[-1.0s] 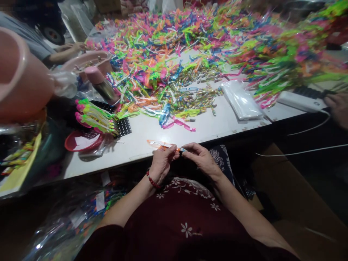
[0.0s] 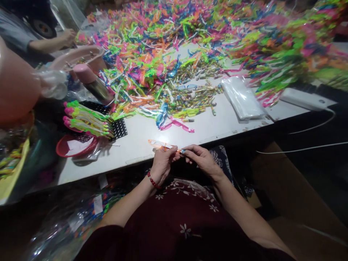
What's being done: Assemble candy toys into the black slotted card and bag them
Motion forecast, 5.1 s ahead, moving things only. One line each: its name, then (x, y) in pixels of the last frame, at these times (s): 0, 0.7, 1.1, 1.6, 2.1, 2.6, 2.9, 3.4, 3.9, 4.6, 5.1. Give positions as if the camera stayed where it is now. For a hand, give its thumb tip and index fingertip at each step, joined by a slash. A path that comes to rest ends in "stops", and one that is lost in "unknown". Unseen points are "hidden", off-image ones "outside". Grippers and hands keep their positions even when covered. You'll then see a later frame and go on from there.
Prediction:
orange toy glasses: (162, 146) (160, 143) (169, 133) (199, 121) (225, 102) stops
pink toy glasses: (183, 126) (183, 126) (183, 126) (183, 126) (188, 128) (181, 137) (181, 146) (183, 150) (186, 152) (192, 149) (234, 95)
blue-wrapped candy stick: (183, 152) (181, 150) (187, 144) (207, 128) (224, 115) stops
small wrapped candy stick: hidden hidden hidden hidden hidden (212, 122) (200, 134) (199, 142) (201, 146) (202, 146) hidden
left hand: (180, 145)/(177, 149) (179, 143)/(176, 145) (186, 136)/(182, 142) (191, 126)/(188, 130) (189, 128)/(188, 127) (194, 131)/(189, 129) (196, 135)/(193, 139) (197, 143)/(195, 147) (199, 147)/(194, 153) (201, 149)/(194, 154) (193, 112)/(194, 114)
right hand: (184, 152)/(181, 152) (183, 149)/(181, 151) (187, 144)/(182, 144) (213, 124)/(207, 128) (192, 119)/(191, 119) (212, 122)/(210, 121) (202, 136)/(197, 129) (201, 142)/(197, 140) (203, 146)/(198, 145) (202, 147)/(199, 147) (243, 106)/(241, 105)

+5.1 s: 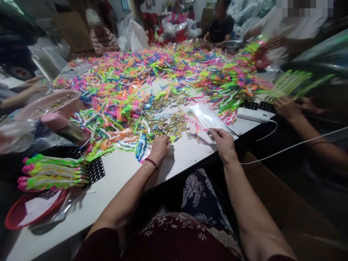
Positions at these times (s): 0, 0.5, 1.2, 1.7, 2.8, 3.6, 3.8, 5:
yellow-green toy glasses: (162, 136) (162, 131) (147, 165) (143, 174) (141, 178) (142, 176) (144, 172) (143, 173)
left hand: (169, 141)/(170, 142) (165, 132)/(165, 134) (137, 150)/(145, 154) (158, 173)/(153, 176) (155, 171)/(153, 175) (158, 173)/(156, 176) (156, 170)/(156, 174) (159, 170)/(159, 175)
right hand: (207, 131)/(207, 130) (187, 135)/(186, 134) unknown

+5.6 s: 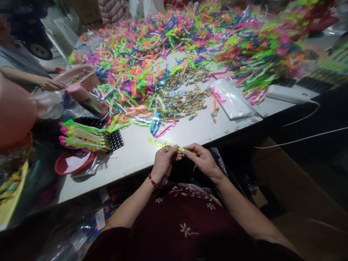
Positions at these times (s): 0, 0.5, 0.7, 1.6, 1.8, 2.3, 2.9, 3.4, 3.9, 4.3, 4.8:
yellow-green toy glasses: (165, 145) (164, 143) (165, 147) (165, 153) (162, 151) (166, 153) (172, 168) (173, 172) (171, 174) (170, 167) (163, 150)
yellow-wrapped candy stick: (188, 152) (186, 152) (182, 158) (179, 164) (182, 162) (186, 164) (187, 157) (191, 159) (189, 164) (188, 156) (183, 155)
left hand: (180, 145)/(179, 150) (178, 146)/(177, 145) (177, 149)/(172, 141) (161, 138)/(160, 141) (160, 138)/(159, 141) (163, 140)/(163, 140) (182, 159)/(182, 160) (185, 165)/(187, 165) (186, 170)/(185, 172) (185, 163)/(184, 165) (165, 140)/(161, 139)
right hand: (184, 152)/(183, 150) (184, 155)/(182, 153) (181, 160)/(179, 159) (179, 166)/(179, 165) (182, 164)/(181, 163) (182, 166)/(181, 162) (189, 157)/(185, 155) (193, 157)/(190, 156) (189, 161)/(187, 162) (190, 155)/(187, 152) (181, 158)/(181, 157)

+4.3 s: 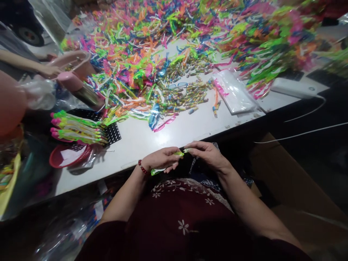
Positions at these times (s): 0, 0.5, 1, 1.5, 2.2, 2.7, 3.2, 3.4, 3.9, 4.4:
yellow-green toy glasses: (167, 162) (161, 144) (158, 142) (157, 143) (156, 144) (152, 144) (135, 141) (127, 143) (102, 140) (86, 124)
yellow-wrapped candy stick: (186, 151) (182, 150) (179, 149) (179, 148) (175, 148) (168, 148) (152, 143) (145, 142) (123, 138) (100, 124)
left hand: (183, 158)/(182, 160) (163, 135)/(159, 133) (169, 138)/(168, 138) (171, 139)/(168, 140) (172, 141)/(169, 142) (163, 140)/(162, 142) (140, 135)/(145, 138) (132, 135)/(139, 139) (113, 137)/(120, 138) (17, 125)/(15, 117)
right hand: (189, 150)/(186, 147) (179, 153)/(179, 152) (174, 151)/(173, 148) (181, 149)/(178, 147) (179, 149)/(177, 148) (171, 149)/(169, 148) (154, 145)/(150, 142) (147, 144)/(142, 141) (122, 140)/(119, 140) (100, 125)/(102, 127)

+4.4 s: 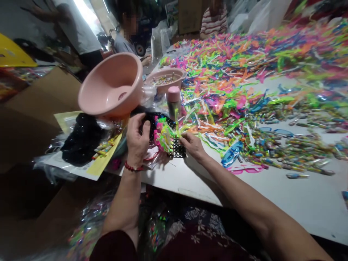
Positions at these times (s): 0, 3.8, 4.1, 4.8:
orange toy glasses: hidden (312, 163) (296, 155) (177, 131)
right hand: (181, 138)/(180, 139) (285, 161)/(294, 175) (288, 166)/(287, 174) (178, 140)/(178, 140)

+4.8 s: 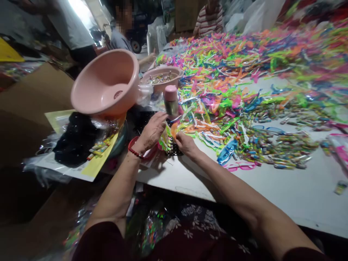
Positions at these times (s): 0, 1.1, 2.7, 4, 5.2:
orange toy glasses: (174, 130) (174, 130) (184, 131) hidden hidden
blue toy glasses with candy: (269, 130) (269, 130) (270, 128) (174, 124) hidden
left hand: (165, 124)/(170, 116) (172, 125)/(174, 117) (175, 120)/(189, 112) (172, 125)/(175, 118) (229, 152)/(221, 150)
right hand: (175, 139)/(175, 139) (172, 139)/(170, 137) (287, 135)/(284, 131) (175, 144)/(174, 141) (242, 135)/(240, 136)

